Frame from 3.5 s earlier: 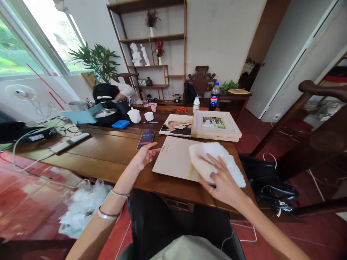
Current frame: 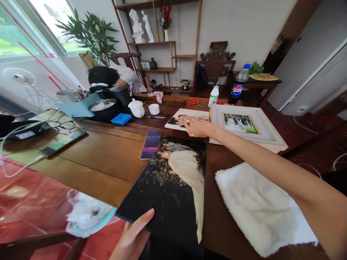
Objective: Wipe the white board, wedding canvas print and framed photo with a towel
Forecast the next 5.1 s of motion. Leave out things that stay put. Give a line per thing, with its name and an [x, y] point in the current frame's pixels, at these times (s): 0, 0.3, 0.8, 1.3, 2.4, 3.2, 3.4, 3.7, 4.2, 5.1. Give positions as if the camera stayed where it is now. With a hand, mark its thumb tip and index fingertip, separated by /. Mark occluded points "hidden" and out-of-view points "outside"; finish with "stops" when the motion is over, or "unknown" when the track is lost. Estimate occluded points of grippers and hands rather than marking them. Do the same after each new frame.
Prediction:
dark wedding print board with white back: [171, 188] [172, 169] [180, 149] [181, 138] [192, 139] [189, 138] [191, 139] [194, 140] [194, 140] hidden
white canvas print of couple close-up: [187, 120] [183, 115] [185, 109] [187, 119] [189, 124] stops
framed photo of wedding couple on lawn: [241, 123] [241, 123] [241, 123] [241, 123] [241, 123] [241, 123] [241, 123] [241, 123] [243, 124] [234, 126]
left hand: [152, 208]/[150, 192] [158, 180]/[156, 168] [176, 159]/[172, 157] [189, 140]/[182, 142] [175, 132]/[182, 131] [177, 130]/[184, 129] [178, 130]/[185, 133] [180, 131]/[188, 139] [218, 127]/[212, 131] [196, 134]/[192, 128]
right hand: [188, 131]/[185, 122] [196, 118]/[187, 116] [196, 115]/[187, 112] [189, 128]/[183, 122] [192, 135]/[189, 126] [195, 137]/[190, 125] [200, 132]/[197, 122] [255, 125]/[254, 118] [270, 136]/[274, 138] outside/[328, 170]

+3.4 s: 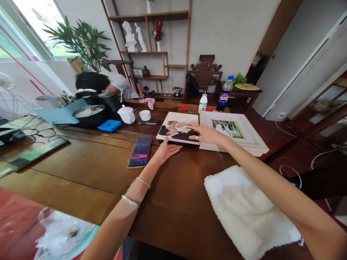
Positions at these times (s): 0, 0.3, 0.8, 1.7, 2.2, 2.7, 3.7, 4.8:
white towel: [245, 210] [245, 210] [245, 210] [245, 210] [244, 197] [260, 212] [253, 193] [277, 174]
framed photo of wedding couple on lawn: [228, 129] [228, 129] [232, 129] [238, 138] [165, 205] [208, 224] [224, 219] [225, 228]
left hand: [168, 136]/[175, 139] [170, 137]/[178, 145] [206, 133]/[200, 136] [181, 140]/[178, 134] [122, 218]/[116, 201] [169, 210]/[163, 194] [181, 197]/[190, 177] [182, 192]/[196, 182]
right hand: [190, 137]/[186, 128] [239, 130]/[238, 124] [253, 140]/[257, 142] [310, 166]/[297, 170] [273, 227]/[251, 205] [301, 248]/[282, 217] [280, 223]/[286, 236] [285, 213]/[284, 222]

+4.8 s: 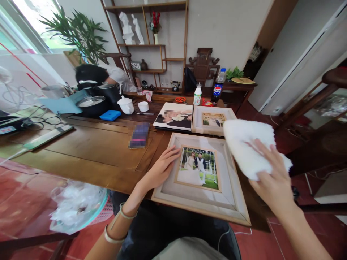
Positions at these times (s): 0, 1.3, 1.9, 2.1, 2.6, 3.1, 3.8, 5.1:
white towel: [250, 147] [228, 174] [223, 192] [224, 173] [212, 176] [196, 180] [227, 151] [219, 147]
framed photo of wedding couple on lawn: [198, 169] [191, 169] stops
right hand: [251, 172]/[248, 177] [234, 202]/[212, 190] [232, 226]/[204, 211] [226, 200]/[206, 187] [208, 205]/[189, 194] [175, 204]/[168, 194] [226, 168]/[214, 159] [219, 159]/[205, 153]

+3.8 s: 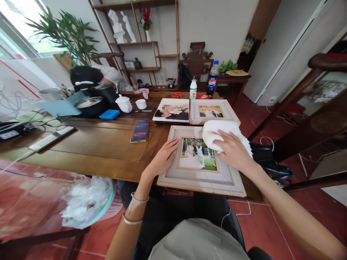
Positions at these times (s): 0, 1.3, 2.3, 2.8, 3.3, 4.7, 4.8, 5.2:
white towel: [223, 137] [215, 134] [218, 135] [213, 156] [218, 156] [209, 146] [199, 154] [209, 167]
right hand: [223, 151]/[211, 145] [216, 144]/[203, 141] [218, 150]/[203, 144] [215, 177]/[197, 169] [218, 178]/[198, 169] [199, 165]/[187, 159] [189, 175]/[179, 169] [207, 195]/[194, 192]

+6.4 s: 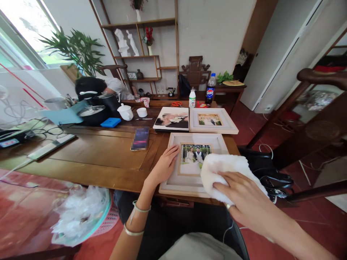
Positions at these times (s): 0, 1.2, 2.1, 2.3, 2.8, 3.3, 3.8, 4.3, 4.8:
white towel: [228, 173] [219, 142] [211, 141] [191, 136] [224, 138] [219, 171] [221, 149] [196, 173] [231, 170]
right hand: [237, 201]/[214, 190] [215, 156]/[203, 147] [209, 154]/[194, 148] [193, 148]/[182, 146] [223, 149]/[210, 147] [222, 190]/[203, 183] [221, 163]/[206, 157] [179, 195]/[173, 188] [241, 194]/[221, 190]

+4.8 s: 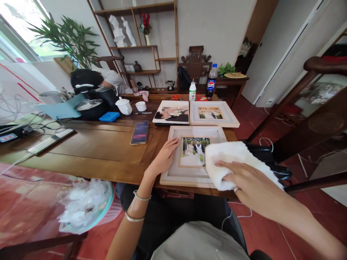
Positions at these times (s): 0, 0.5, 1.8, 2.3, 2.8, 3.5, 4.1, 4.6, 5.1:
white towel: [232, 162] [219, 133] [206, 165] [198, 162] [211, 122] [222, 130] [220, 140] [219, 157] [212, 131]
right hand: [241, 185]/[221, 182] [218, 147]/[206, 142] [204, 186]/[187, 177] [200, 185]/[186, 189] [217, 133]/[204, 124] [226, 141]/[211, 140] [221, 156]/[204, 149] [216, 175]/[199, 169] [214, 146]/[200, 142]

